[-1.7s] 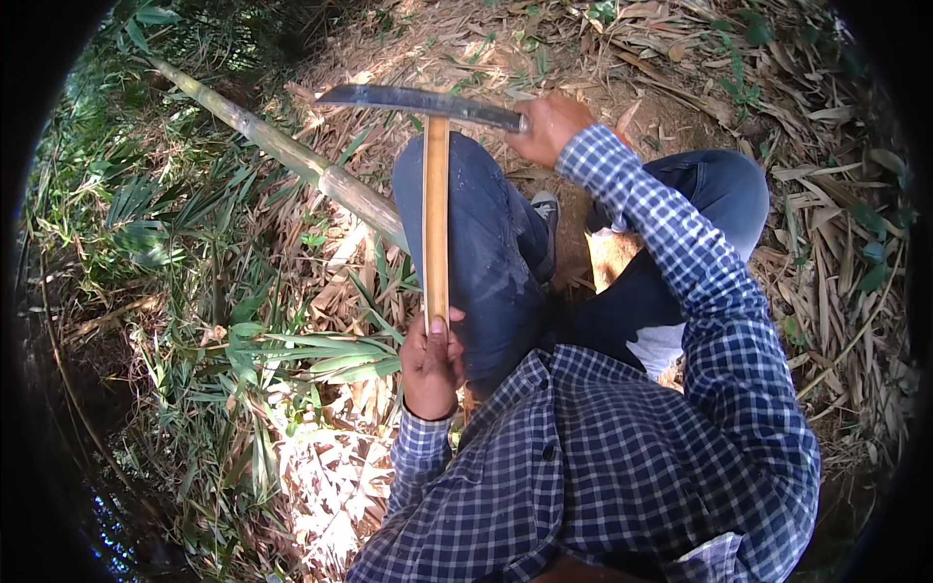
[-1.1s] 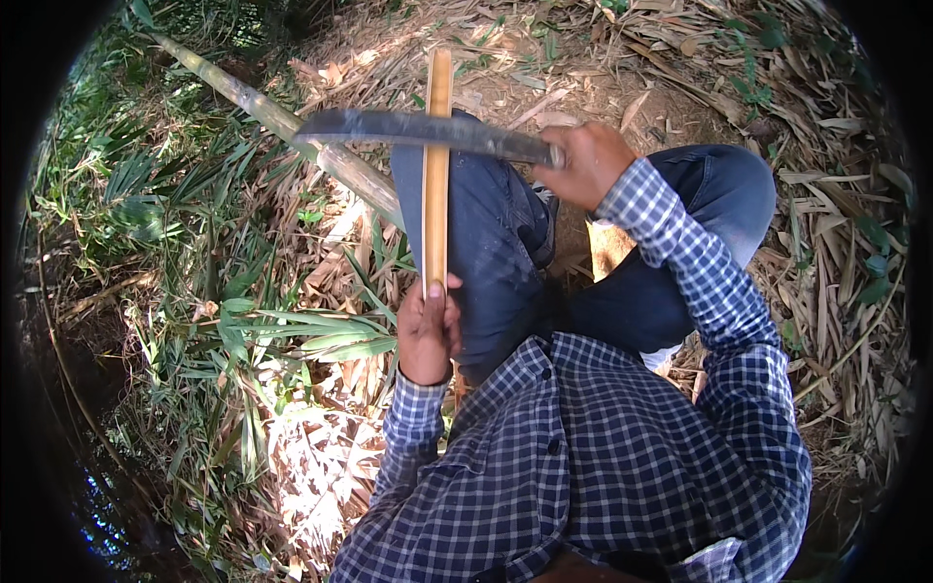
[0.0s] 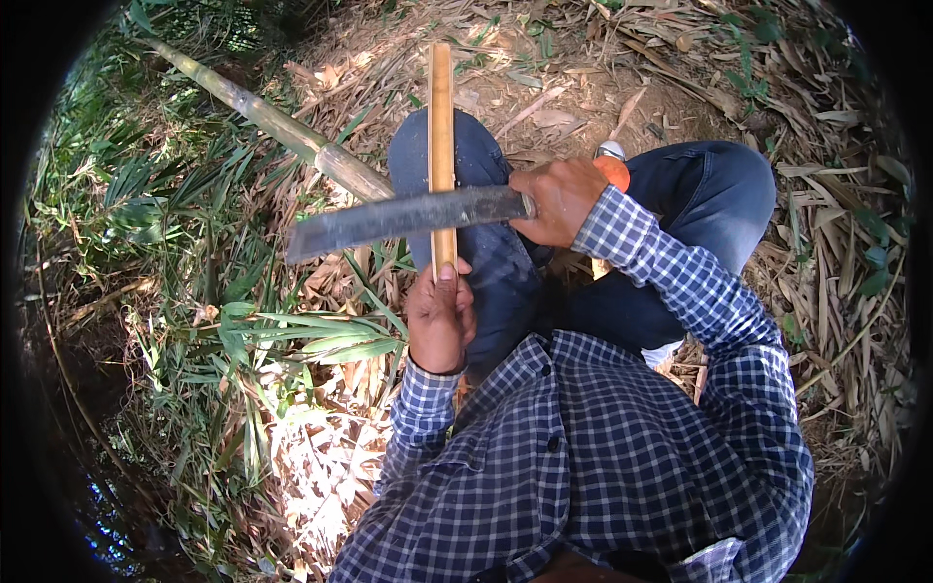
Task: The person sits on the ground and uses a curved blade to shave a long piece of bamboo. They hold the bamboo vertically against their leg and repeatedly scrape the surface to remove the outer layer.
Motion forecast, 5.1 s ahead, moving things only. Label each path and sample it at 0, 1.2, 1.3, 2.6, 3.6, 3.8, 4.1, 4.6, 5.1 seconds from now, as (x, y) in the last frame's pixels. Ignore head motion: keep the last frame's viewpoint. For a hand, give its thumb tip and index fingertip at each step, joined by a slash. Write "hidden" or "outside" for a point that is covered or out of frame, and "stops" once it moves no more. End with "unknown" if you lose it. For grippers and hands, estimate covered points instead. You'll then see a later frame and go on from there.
split bamboo strip: (442, 168) (441, 177) (440, 176) (455, 189) (471, 154) (488, 133) (482, 138) (458, 134) (483, 127)
machete with orange handle: (459, 207) (455, 174) (459, 143) (480, 55) (512, 173) (512, 152) (505, 158) (540, 40) (498, 155)
left hand: (445, 265)/(464, 265) (447, 277)/(468, 279) (447, 279)/(467, 283) (413, 290)/(432, 300) (360, 48)/(361, 50) (411, 187)/(424, 180) (509, 236)/(505, 204) (466, 186)/(488, 187) (477, 191)/(500, 210)
right hand: (523, 214)/(526, 192) (515, 177)/(515, 162) (516, 165)/(514, 146) (534, 111)/(535, 79) (527, 222)/(540, 212) (516, 214)/(524, 220) (494, 218)/(497, 226) (575, 158)/(581, 132) (570, 161)/(580, 135)

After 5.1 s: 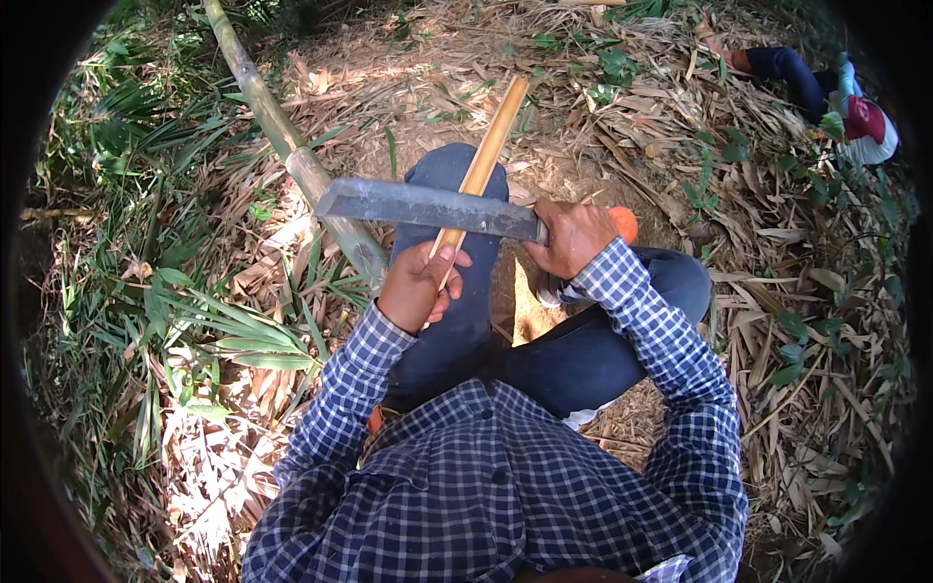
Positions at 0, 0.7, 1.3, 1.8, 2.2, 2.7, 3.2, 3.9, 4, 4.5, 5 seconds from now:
split bamboo strip: (474, 187) (461, 178) (462, 172) (458, 178) (453, 176) stops
machete with orange handle: (474, 214) (475, 203) (483, 180) (470, 199) (471, 186) (482, 149) (531, 82) (454, 213) (466, 172) (457, 190) (480, 124)
left hand: (451, 242)/(464, 264) (439, 244)/(451, 264) (439, 246)/(454, 265) (437, 253)/(451, 270) (432, 256)/(447, 274) (429, 256)/(442, 274) (433, 250)/(444, 268) (430, 251)/(441, 266) (432, 247)/(442, 264) (430, 251)/(440, 270) (430, 254)/(439, 272)
right hand: (535, 237)/(550, 216) (532, 218)/(543, 209) (537, 208)/(546, 199) (523, 214)/(532, 204) (528, 193)/(533, 180) (530, 172)/(537, 165) (557, 124)/(565, 124) (511, 224)/(518, 202) (516, 195)/(527, 179) (515, 188)/(521, 177) (525, 158)/(533, 147)

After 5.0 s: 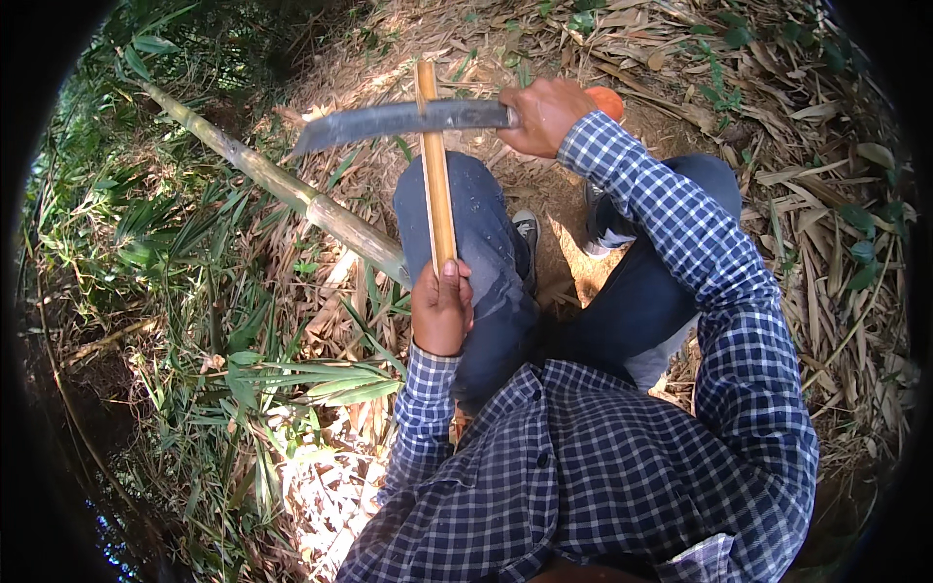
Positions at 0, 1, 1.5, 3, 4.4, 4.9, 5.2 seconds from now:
split bamboo strip: (436, 176) (423, 185) (423, 180) (458, 179) (377, 146) (424, 188) (421, 182)
machete with orange handle: (452, 114) (464, 70) (449, 168) (508, 6) (510, 40) (458, 218) (452, 213)
left hand: (448, 261)/(465, 274) (430, 262)/(450, 275) (432, 262)/(453, 276) (436, 260)/(452, 270) (382, 184)/(410, 176) (428, 242)/(449, 254) (428, 241)/(446, 254)
right hand: (511, 128)/(516, 113) (521, 110)/(530, 92) (507, 172)/(514, 154) (499, 54)/(506, 68) (517, 107)/(509, 101) (522, 227)/(515, 196) (512, 220)/(512, 197)

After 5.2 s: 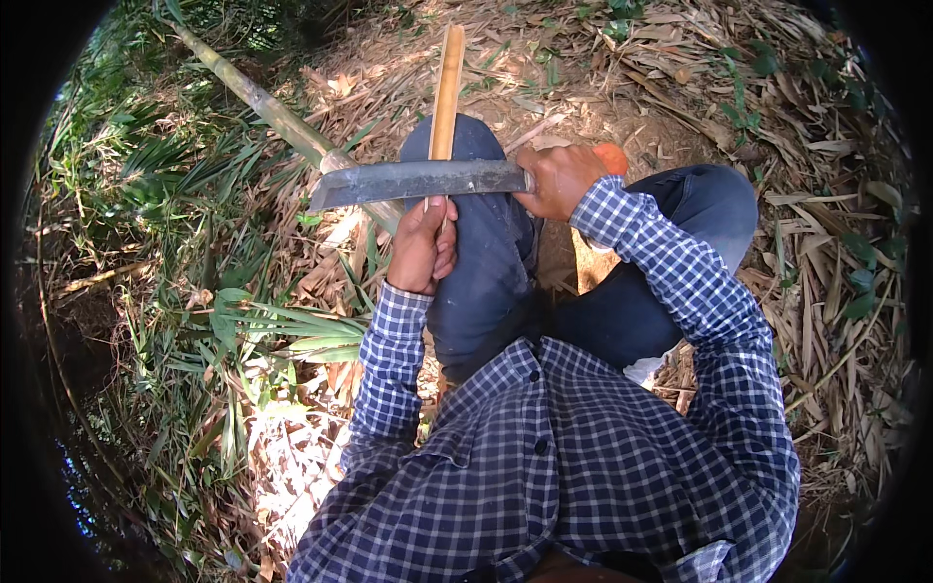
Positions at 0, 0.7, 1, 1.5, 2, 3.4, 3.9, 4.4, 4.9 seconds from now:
machete with orange handle: (466, 178) (464, 189) (464, 184) (473, 143) (472, 145) (479, 137) (503, 79) (472, 128) (464, 173)
left hand: (440, 198)/(455, 214) (440, 203)/(457, 223) (443, 204)/(458, 223) (443, 200)/(459, 220) (444, 202)/(459, 224) (438, 217)/(451, 242) (440, 217)/(452, 243) (439, 189)/(456, 213) (443, 190)/(456, 215)
right hand: (524, 193)/(528, 171) (523, 187)/(526, 168) (525, 186)/(525, 167) (527, 169)/(532, 151) (527, 162)/(532, 147) (535, 135)/(541, 122) (551, 108)/(551, 96) (530, 152)/(537, 133) (520, 173)/(524, 155)

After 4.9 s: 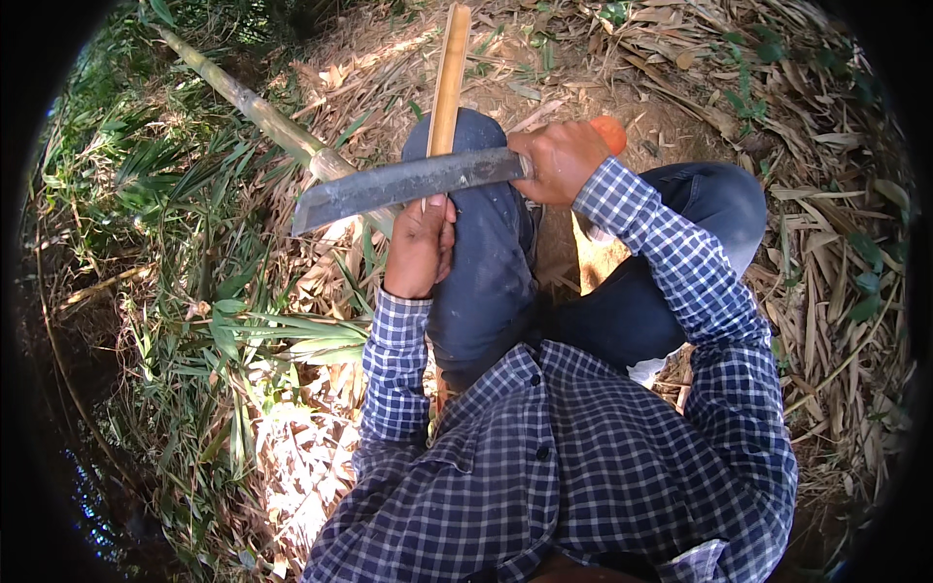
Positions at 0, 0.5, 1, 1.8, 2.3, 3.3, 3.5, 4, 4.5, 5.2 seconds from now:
split bamboo strip: (442, 125) (437, 127) (448, 112) (455, 117) (455, 122) (468, 117) stops
machete with orange handle: (458, 171) (448, 170) (466, 119) (475, 99) (543, 27) (467, 145) (469, 162) (464, 163) (474, 105) (478, 106)
left hand: (436, 191)/(450, 216) (433, 192)/(449, 217) (438, 187)/(452, 214) (443, 192)/(455, 220) (445, 195)/(458, 223) (458, 182)/(474, 205) (457, 182)/(472, 206) (457, 188)/(470, 212) stops
right hand: (516, 169)/(520, 150) (509, 180)/(514, 159) (520, 145)/(525, 124) (530, 116)/(533, 100) (558, 73)/(573, 63) (524, 171)/(534, 149) (523, 170)/(533, 151) (521, 164)/(533, 147) (527, 133)/(540, 120) (531, 109)/(539, 95)

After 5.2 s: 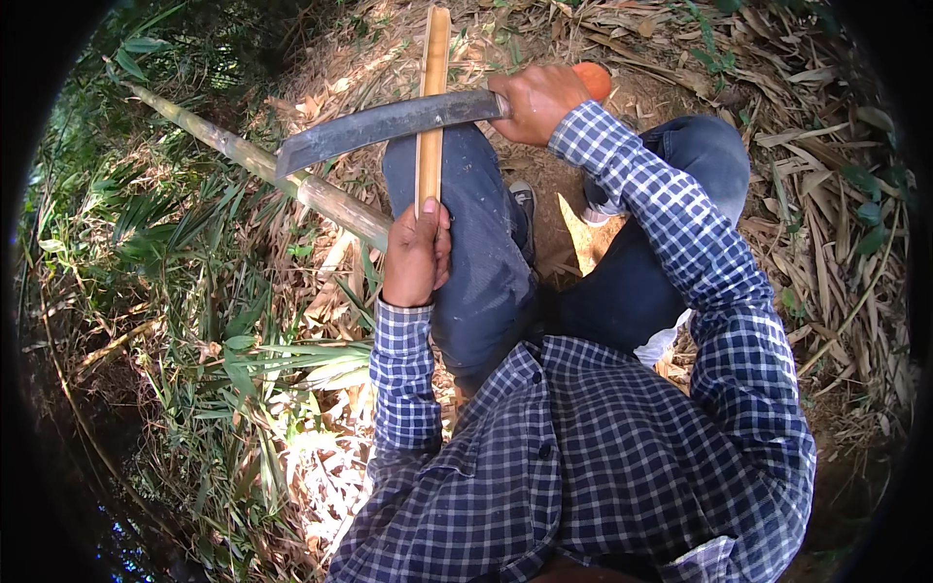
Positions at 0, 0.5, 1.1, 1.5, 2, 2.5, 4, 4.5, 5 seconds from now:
machete with orange handle: (440, 111) (439, 72) (436, 46) (436, 48) (456, 53) (435, 153) (432, 133) (440, 99) (439, 112)
right hand: (494, 104)/(499, 88) (493, 92)/(499, 80) (487, 66)/(494, 54) (492, 55)/(500, 47) (500, 113)/(512, 108) (495, 170)/(503, 151) (487, 144)/(494, 125) (490, 125)/(498, 109) (492, 115)/(499, 96)

